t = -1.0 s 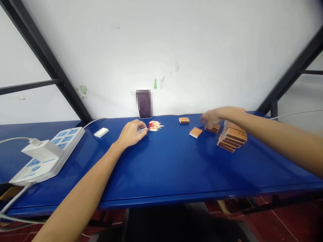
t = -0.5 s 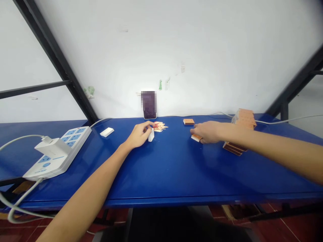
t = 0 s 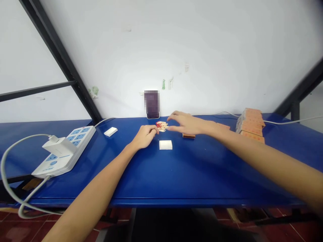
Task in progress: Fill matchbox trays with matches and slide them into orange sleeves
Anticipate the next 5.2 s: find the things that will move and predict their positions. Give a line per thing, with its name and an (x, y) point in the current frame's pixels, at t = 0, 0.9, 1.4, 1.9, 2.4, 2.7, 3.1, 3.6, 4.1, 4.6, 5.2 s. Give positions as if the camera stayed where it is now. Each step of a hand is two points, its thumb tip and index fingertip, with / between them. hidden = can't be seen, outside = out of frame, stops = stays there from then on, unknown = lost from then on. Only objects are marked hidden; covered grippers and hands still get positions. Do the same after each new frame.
left hand: (155, 131)/(159, 136) (153, 129)/(149, 136) (154, 127)/(155, 131) (154, 132)/(162, 133) (155, 132)/(159, 130) (154, 133)/(157, 129) (154, 133)/(156, 130) (153, 133)/(156, 131) stops
right hand: (168, 128)/(167, 123) (163, 133)/(160, 133) (164, 132)/(163, 134) (164, 133)/(158, 132) (165, 133)/(158, 132) (164, 133)/(161, 134) (167, 134)/(165, 135) stops

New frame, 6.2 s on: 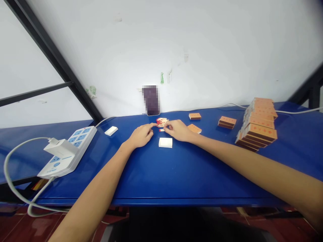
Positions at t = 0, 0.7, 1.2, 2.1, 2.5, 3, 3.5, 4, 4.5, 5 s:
right hand: (166, 129)/(165, 132) (166, 127)/(161, 127) (167, 127)/(161, 128) (170, 125)/(166, 126) (168, 125)/(167, 126) (169, 125)/(169, 127) (170, 126)/(171, 128) (165, 126)/(166, 130) (166, 123)/(165, 127) (170, 128)/(165, 127)

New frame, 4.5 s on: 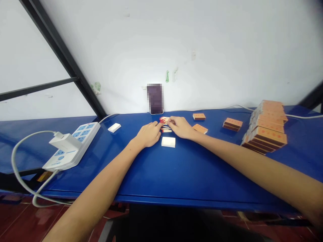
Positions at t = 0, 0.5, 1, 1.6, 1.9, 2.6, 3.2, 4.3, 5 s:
small bunch of red-tipped matches: (167, 130) (167, 130) (166, 130) (165, 130) (165, 130) (165, 130) (166, 131) (169, 135) (170, 142)
left hand: (159, 131)/(162, 127) (156, 128)/(160, 125) (159, 128)/(162, 127) (166, 130)/(164, 130) (166, 131)/(163, 131) (165, 131)/(162, 132) (164, 131)/(162, 132) (167, 135)/(164, 139) (166, 141)/(166, 144)
right hand: (169, 122)/(168, 126) (173, 127)/(168, 126) (172, 126)/(167, 126) (167, 131)/(170, 134) (167, 130)/(169, 133) (166, 129)/(167, 131) (163, 111)/(165, 111) (171, 120)/(171, 125) (176, 121)/(174, 122)

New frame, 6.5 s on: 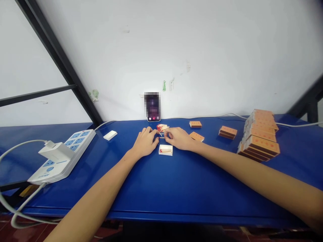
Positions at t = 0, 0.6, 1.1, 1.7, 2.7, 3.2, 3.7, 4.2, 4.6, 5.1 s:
left hand: (158, 138)/(159, 133) (159, 138)/(161, 136) (157, 137)/(158, 136) (156, 136)/(159, 135) (148, 135)/(152, 134) (150, 134)/(151, 136) (159, 134)/(160, 136) (154, 135)/(156, 136) (155, 136)/(157, 137) (155, 138)/(158, 139)
right hand: (167, 138)/(166, 139) (166, 137)/(163, 135) (167, 137)/(166, 139) (170, 132)/(167, 131) (167, 133)/(166, 135) (166, 133)/(165, 135) (165, 131)/(167, 134) (163, 132)/(165, 135) (165, 135)/(165, 138) (165, 136)/(161, 138)

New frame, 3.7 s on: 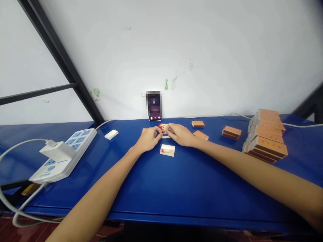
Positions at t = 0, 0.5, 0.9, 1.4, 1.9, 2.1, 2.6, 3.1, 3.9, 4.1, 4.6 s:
right hand: (167, 131)/(169, 133) (165, 132)/(167, 135) (167, 135)/(167, 138) (167, 136)/(162, 137) (168, 136)/(166, 138) (167, 136)/(166, 138) (166, 137)/(166, 138) (170, 133)/(166, 135) (170, 133)/(163, 132) (169, 133)/(164, 132) (170, 133)/(166, 135)

